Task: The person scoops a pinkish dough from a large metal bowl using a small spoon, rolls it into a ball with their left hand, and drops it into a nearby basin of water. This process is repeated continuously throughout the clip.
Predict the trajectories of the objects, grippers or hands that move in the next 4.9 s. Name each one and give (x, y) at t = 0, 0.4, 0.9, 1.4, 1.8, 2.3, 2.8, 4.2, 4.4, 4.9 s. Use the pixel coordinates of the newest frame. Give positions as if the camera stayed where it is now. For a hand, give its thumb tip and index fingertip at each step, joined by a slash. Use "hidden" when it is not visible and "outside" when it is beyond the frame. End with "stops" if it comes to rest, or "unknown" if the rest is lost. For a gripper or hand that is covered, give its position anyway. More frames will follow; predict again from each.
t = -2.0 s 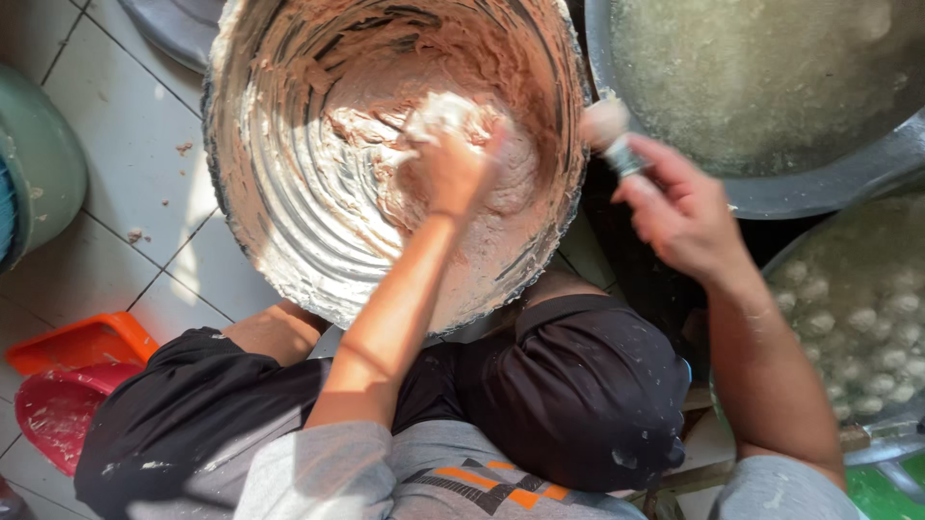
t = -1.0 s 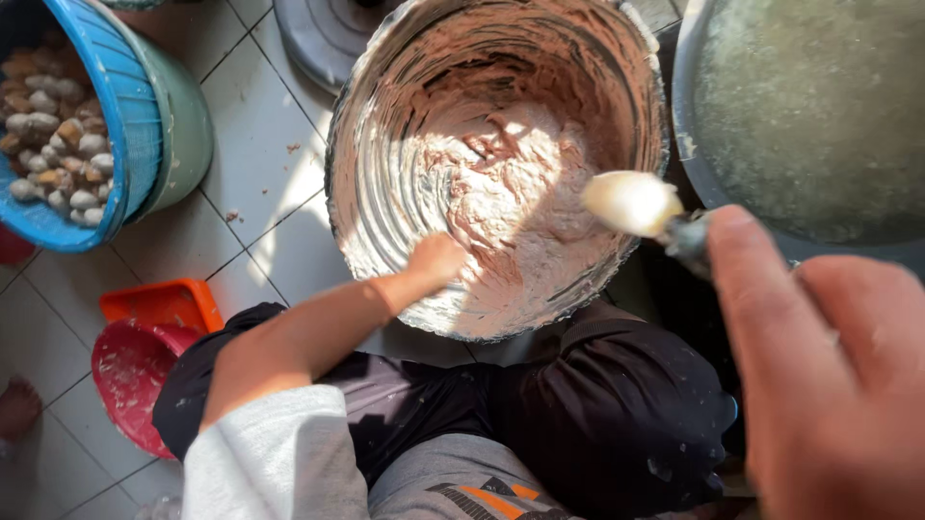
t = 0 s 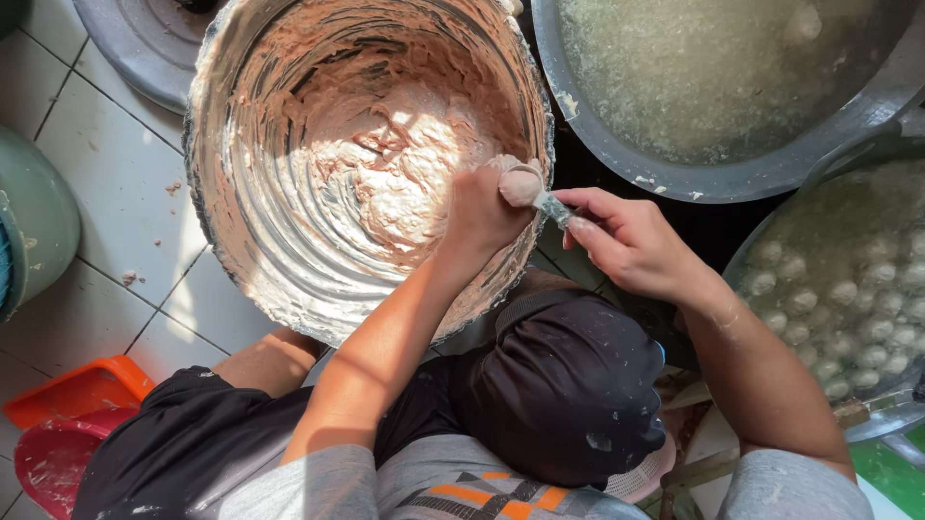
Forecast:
small metal spoon with wrapped handle: (546, 202) (648, 117) (540, 196) (626, 117) (566, 173) (585, 152) (543, 195) (626, 105) (637, 99) (537, 192)
pinkish dough: (405, 159) (410, 165) (400, 165) (412, 186) (396, 172) (403, 170) (399, 175) (414, 172) (416, 173) (394, 160)
left hand: (540, 189)/(523, 181) (516, 166)/(490, 169) (534, 185)/(511, 170) (501, 173)/(472, 175) (529, 169)/(506, 176) (508, 170)/(479, 169) (532, 184)/(516, 179) (402, 161)/(390, 169) (472, 173)/(459, 172) (532, 182)/(513, 172)
right hand: (575, 226)/(553, 198) (655, 145)/(658, 106) (563, 217)/(548, 186) (637, 138)/(641, 107) (593, 191)/(589, 168) (604, 175)/(594, 152) (566, 214)/(554, 184) (632, 132)/(637, 99) (647, 120)/(654, 94) (560, 209)/(550, 183)

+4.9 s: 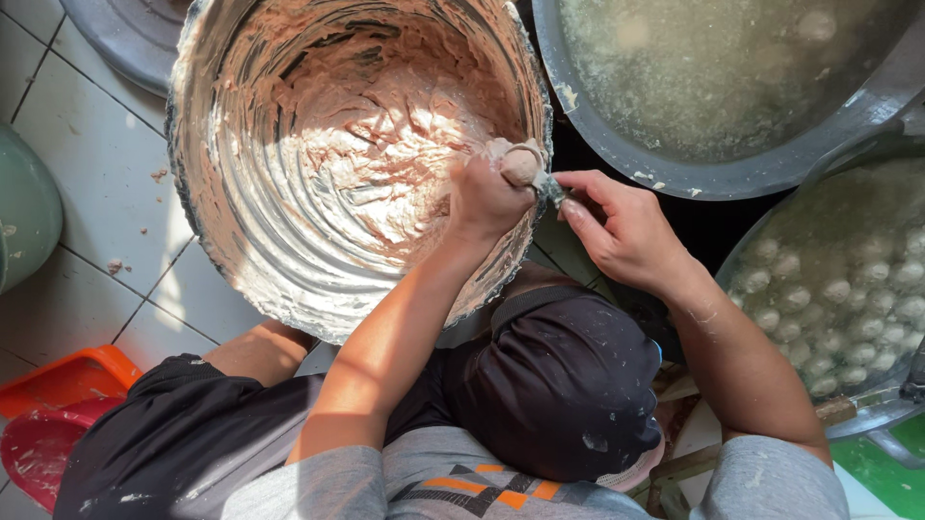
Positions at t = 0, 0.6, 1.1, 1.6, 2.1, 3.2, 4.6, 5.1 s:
small metal spoon with wrapped handle: (545, 183) (630, 124) (564, 172) (566, 165) (625, 116) (584, 151) (665, 78) (544, 183)
pinkish dough: (397, 144) (397, 144) (397, 144) (397, 144) (415, 167) (399, 161) (394, 153) (394, 146)
left hand: (538, 173)/(519, 162) (527, 153)/(504, 161) (522, 163)/(495, 158) (527, 162)/(508, 172) (470, 96)/(429, 80) (517, 155)/(478, 137) (518, 156)/(500, 163) (539, 168)/(523, 160)
right hand: (569, 202)/(558, 175) (635, 150)/(636, 118) (587, 197)/(571, 171) (594, 184)/(585, 150) (631, 151)/(631, 111) (605, 179)/(593, 147) (668, 106)/(677, 82) (566, 199)/(555, 178)

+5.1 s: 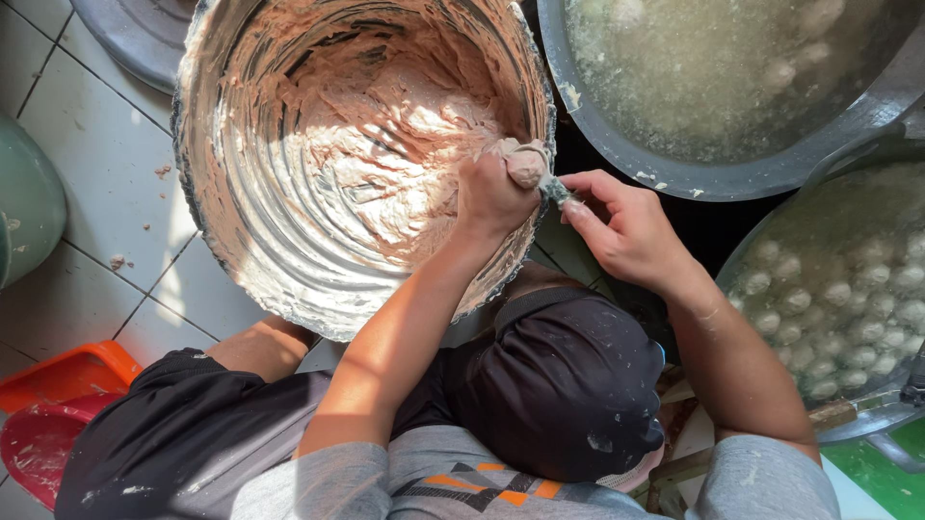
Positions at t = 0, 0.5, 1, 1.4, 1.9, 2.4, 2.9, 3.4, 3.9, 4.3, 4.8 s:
small metal spoon with wrapped handle: (549, 185) (642, 114) (564, 171) (638, 126) (554, 178) (671, 82) (561, 188) (657, 112) (552, 187) (668, 113) (574, 176)
pinkish dough: (402, 144) (402, 144) (402, 144) (402, 144) (402, 144) (410, 148) (414, 141) (409, 140) (406, 146) (422, 151) (410, 140)
left hand: (543, 170)/(528, 161) (528, 149)/(505, 153) (520, 164)/(495, 164) (529, 161)/(506, 168) (504, 173)/(474, 165) (500, 210)/(470, 199) (551, 182)/(529, 171) (524, 157)/(498, 166) (539, 174)/(517, 167) (451, 70)/(437, 86) (541, 167)/(526, 158)
right hand: (570, 202)/(560, 180) (639, 141)/(640, 116) (586, 194)/(574, 170) (636, 155)/(636, 122) (577, 198)/(564, 169) (674, 116)/(677, 90) (585, 214)/(577, 179) (656, 145)/(662, 104) (575, 207)/(561, 178) (673, 132)/(681, 102) (595, 198)/(588, 168)

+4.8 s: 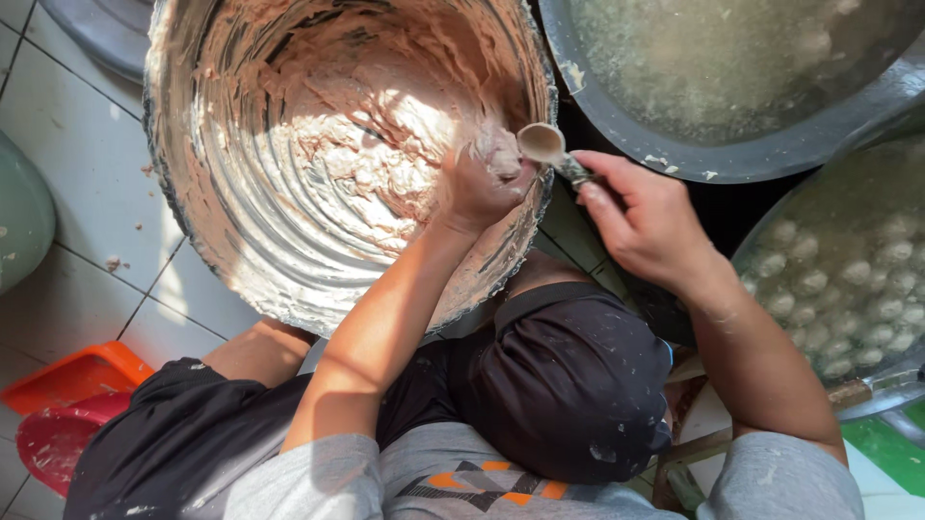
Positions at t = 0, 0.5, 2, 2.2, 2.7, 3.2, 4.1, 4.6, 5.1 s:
small metal spoon with wrapped handle: (567, 166) (612, 123) (668, 71) (654, 71) (566, 181) (605, 127) (625, 106) (574, 151) (593, 142)
pinkish dough: (393, 137) (384, 137) (418, 157) (419, 157) (413, 146) (404, 159) (421, 153) (398, 160) (407, 149)
left hand: (533, 156)/(517, 147) (520, 132)/(486, 139) (381, 207)/(376, 224) (470, 228)/(440, 219) (544, 171)/(523, 164) (506, 153)/(476, 175) (475, 128)/(438, 123) (527, 149)/(505, 159) (515, 145)/(484, 161)
right hand: (590, 189)/(581, 157) (628, 155)/(625, 113) (665, 112)/(682, 68) (662, 110)/(671, 72) (590, 210)/(579, 174) (628, 151)/(628, 111) (633, 138)/(629, 105) (602, 169)/(597, 143) (611, 166)/(600, 139)

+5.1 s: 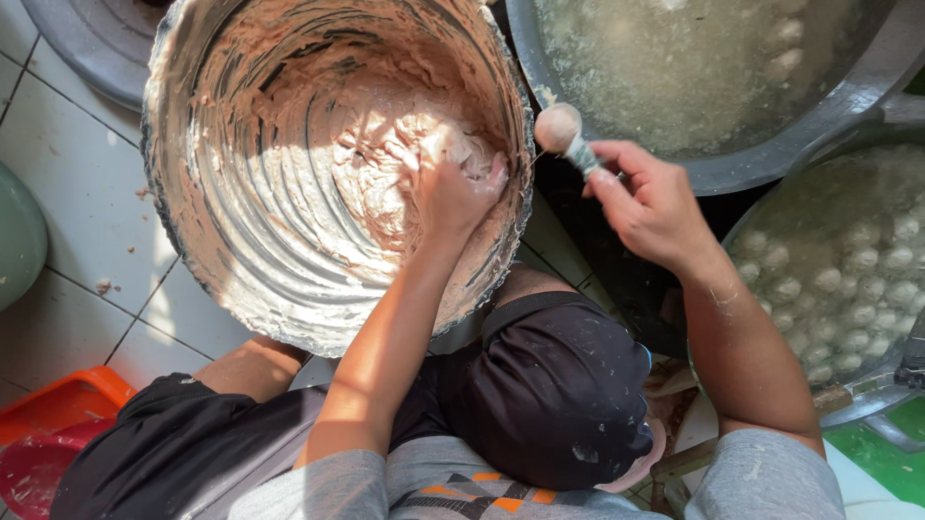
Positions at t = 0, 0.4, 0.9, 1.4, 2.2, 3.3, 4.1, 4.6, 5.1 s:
small metal spoon with wrapped handle: (578, 152) (565, 160) (578, 132) (544, 163) (612, 116) (612, 101) (592, 119) (525, 180) (625, 89)
pinkish dough: (402, 162) (399, 164) (414, 163) (391, 165) (391, 165) (390, 179) (394, 164) (392, 168) (420, 175)
left hand: (505, 158)/(476, 173) (514, 159)/(497, 161) (479, 116)/(448, 126) (511, 153)/(491, 155) (514, 150)/(497, 156) (471, 117)/(460, 137) (501, 148)/(470, 160) (523, 168)/(499, 162) (432, 101)/(413, 134)
right hand: (596, 174)/(584, 149) (591, 177)/(585, 142) (591, 160)/(584, 129) (568, 182)/(562, 153) (619, 139)/(619, 103) (613, 132)/(619, 97) (609, 146)/(603, 110) (548, 200)/(534, 168) (633, 110)/(636, 79)

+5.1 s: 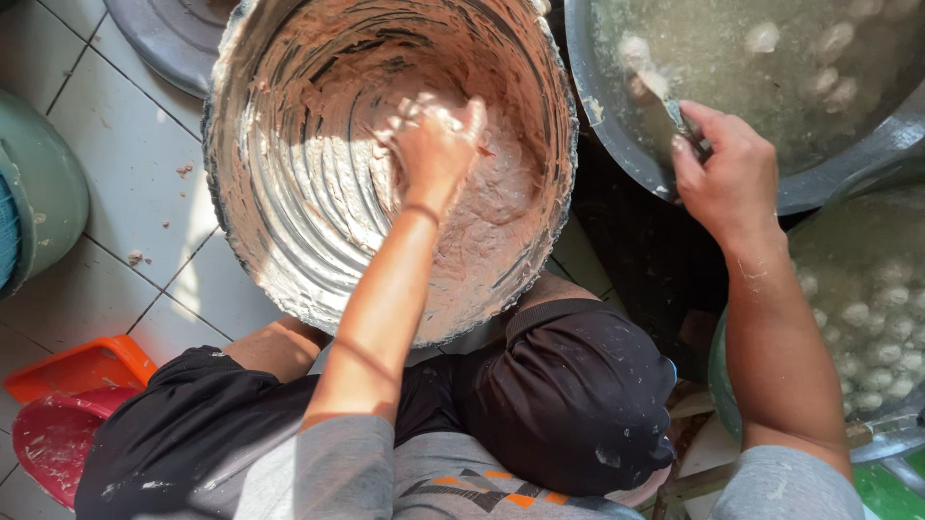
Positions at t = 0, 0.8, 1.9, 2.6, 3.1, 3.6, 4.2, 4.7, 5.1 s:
small metal spoon with wrapped handle: (675, 111) (591, 177) (648, 117) (569, 190) (648, 122) (582, 160) (690, 83) (561, 160) (654, 95)
pinkish dough: (460, 173) (429, 165) (441, 162) (426, 159) (426, 159) (421, 155) (431, 150) (431, 141) (438, 136)
left hand: (480, 103)/(455, 133) (544, 160)/(519, 157) (492, 149)/(467, 161) (556, 176)/(532, 168) (538, 154)/(515, 162) (508, 145)/(490, 138) (526, 127)/(512, 136) (546, 156)/(532, 144) (533, 141)/(511, 135)
right hand: (680, 132)/(687, 102) (609, 197)/(598, 174) (656, 139)/(662, 108) (588, 206)/(575, 185) (644, 148)/(642, 116) (595, 178)/(587, 147) (676, 118)/(686, 82) (578, 181)/(567, 153) (656, 118)/(661, 85)

